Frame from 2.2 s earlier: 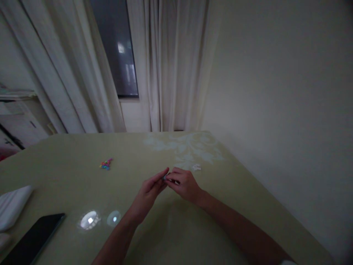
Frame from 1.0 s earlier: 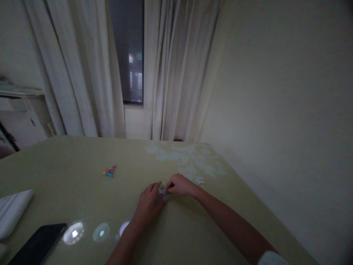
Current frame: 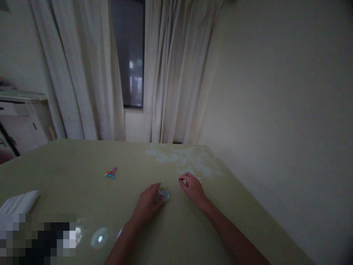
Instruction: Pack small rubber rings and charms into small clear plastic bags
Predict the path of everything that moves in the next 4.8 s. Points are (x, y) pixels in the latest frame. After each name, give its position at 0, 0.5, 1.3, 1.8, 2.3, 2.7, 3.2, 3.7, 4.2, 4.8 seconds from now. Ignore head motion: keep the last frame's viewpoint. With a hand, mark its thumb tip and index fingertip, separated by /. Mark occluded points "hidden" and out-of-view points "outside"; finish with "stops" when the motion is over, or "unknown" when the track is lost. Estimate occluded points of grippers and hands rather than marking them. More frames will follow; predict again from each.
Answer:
bunch of colorful rubber rings: (164, 194) (177, 206) (175, 205) (178, 207) (179, 198) (203, 181) stops
small clear bag of white charms: (199, 180) (195, 187) (178, 200) (180, 200) (180, 192) (204, 177) stops
left hand: (161, 201)/(162, 184) (172, 215)/(174, 192) (170, 213)/(173, 196) (172, 213)/(175, 200) (169, 209)/(176, 191) (171, 207)/(172, 212) (173, 216)/(180, 209) (165, 206)/(166, 201) (167, 205)/(166, 200) (167, 203)/(166, 202)
right hand: (180, 181)/(178, 180) (192, 194)/(191, 184) (176, 215)/(173, 198) (179, 215)/(174, 201) (182, 201)/(177, 193) (206, 178)/(200, 174) (172, 213)/(167, 196) (172, 211)/(174, 200) stops

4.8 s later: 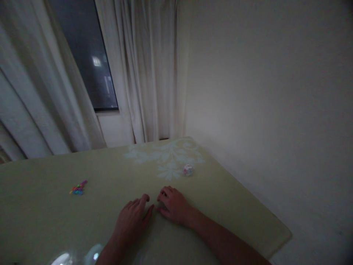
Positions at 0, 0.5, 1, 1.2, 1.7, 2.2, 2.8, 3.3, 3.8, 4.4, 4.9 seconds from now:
bunch of colorful rubber rings: (188, 172) (188, 172) (184, 176) (165, 195) (159, 215) (157, 214) (158, 212) (155, 203) (150, 198) (143, 195) (140, 195)
small clear bag of white charms: (188, 169) (188, 169) (183, 171) (166, 189) (159, 209) (157, 208) (159, 205) (186, 176) stops
left hand: (150, 206)/(149, 205) (149, 207)/(149, 214) (149, 207)/(150, 211) (153, 212)/(154, 194) (154, 225)/(157, 201) (152, 226)/(154, 205) (154, 224)/(152, 193) (150, 211)/(150, 193) (144, 201)/(146, 187) (142, 198)/(137, 183) (138, 198)/(139, 182)
right hand: (157, 212)/(158, 202) (160, 208)/(160, 198) (183, 183)/(181, 174) (169, 198)/(167, 193) (161, 231)/(152, 202) (162, 229)/(157, 199) (163, 229)/(159, 196) (187, 185)/(188, 173) (159, 214)/(157, 202) (146, 203)/(150, 194) (144, 204)/(145, 196)

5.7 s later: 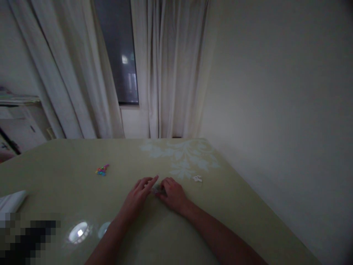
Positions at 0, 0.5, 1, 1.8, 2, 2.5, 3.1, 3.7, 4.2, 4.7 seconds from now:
bunch of colorful rubber rings: (157, 189) (158, 189) (159, 191) (159, 193) (158, 192) (163, 196) (159, 196) (163, 196) (166, 197) (163, 195)
small clear bag with white label: hidden hidden (139, 180) (146, 180) stops
left hand: (148, 190)/(158, 177) (147, 186)/(150, 171) (142, 181)/(134, 173) (146, 188)/(151, 185) (145, 187)/(150, 185) (159, 200)/(162, 187) (159, 203)/(161, 199) (155, 194)/(159, 195) (159, 202)/(162, 193) (158, 194)/(161, 195)
right hand: (156, 194)/(161, 190) (154, 196)/(158, 181) (153, 196)/(148, 191) (161, 192)/(158, 190) (160, 192)/(156, 186) (167, 197)/(164, 195) (162, 197)/(161, 196) (165, 190)/(161, 191) (167, 206)/(164, 193) (165, 193)/(161, 193)

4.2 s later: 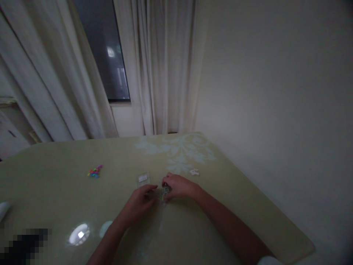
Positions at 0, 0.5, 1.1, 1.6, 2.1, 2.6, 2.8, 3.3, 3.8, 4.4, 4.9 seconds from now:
bunch of colorful rubber rings: (164, 192) (161, 191) (160, 193) (158, 189) (159, 187) (161, 191) (163, 191) (158, 189) (155, 187) (153, 191) (155, 195)
left hand: (158, 198)/(160, 189) (156, 191)/(159, 191) (157, 202)/(158, 190) (155, 190)/(158, 191) (151, 186)/(156, 183) (154, 193)/(158, 185) (159, 193)/(161, 189) (152, 188)/(158, 184) (152, 187)/(157, 183) (155, 189)/(156, 180) (152, 186)/(154, 186)
right hand: (166, 201)/(162, 188) (163, 188)/(159, 189) (163, 203)/(159, 189) (160, 189)/(158, 189) (161, 179)/(158, 179) (165, 184)/(162, 180) (165, 200)/(159, 186) (161, 186)/(159, 186) (158, 186)/(158, 186) (161, 182)/(161, 183) (163, 181)/(163, 181)

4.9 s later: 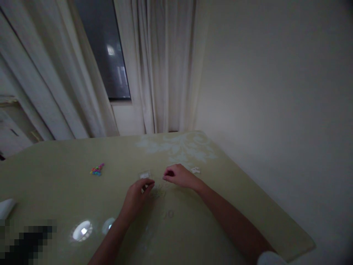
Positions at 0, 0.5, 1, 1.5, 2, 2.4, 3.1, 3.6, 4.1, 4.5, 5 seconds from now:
small bunch of yellow rubber rings: hidden hidden hidden (160, 186) (160, 183) (160, 182) (157, 185) (154, 181) (155, 183) stops
left hand: (153, 184)/(155, 184) (154, 188)/(157, 189) (154, 183)/(155, 183) (160, 187)/(161, 188) (157, 185)/(158, 184) (156, 183)/(158, 180) (158, 185)/(157, 182) (155, 180)/(154, 180) (157, 182)/(156, 181) stops
right hand: (164, 178)/(164, 179) (163, 192)/(162, 191) (164, 195)/(165, 191) (164, 186)/(165, 185) (161, 182)/(165, 182) (160, 181)/(164, 182) (157, 184)/(158, 185) (160, 178)/(160, 179) (162, 189)/(161, 188) (164, 187)/(164, 187) (162, 176)/(163, 178)

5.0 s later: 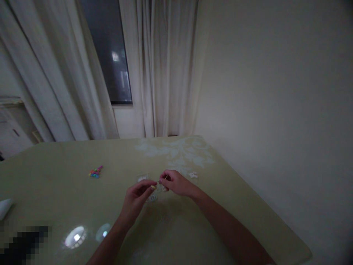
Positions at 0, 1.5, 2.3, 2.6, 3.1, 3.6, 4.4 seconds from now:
small bunch of yellow rubber rings: (153, 188) (155, 190) (156, 190) (154, 185) (155, 185) (157, 186) (152, 179)
left hand: (154, 187)/(154, 185) (156, 188)/(156, 187) (158, 189)/(157, 186) (156, 185)/(155, 184) (157, 186)/(156, 184) (160, 186)/(160, 184) (143, 187)/(142, 175)
right hand: (159, 181)/(160, 183) (161, 185)/(163, 186) (157, 187)/(159, 189) (157, 185)/(156, 186) (154, 188)/(155, 185) (158, 188)/(159, 188) (152, 180)/(153, 180)

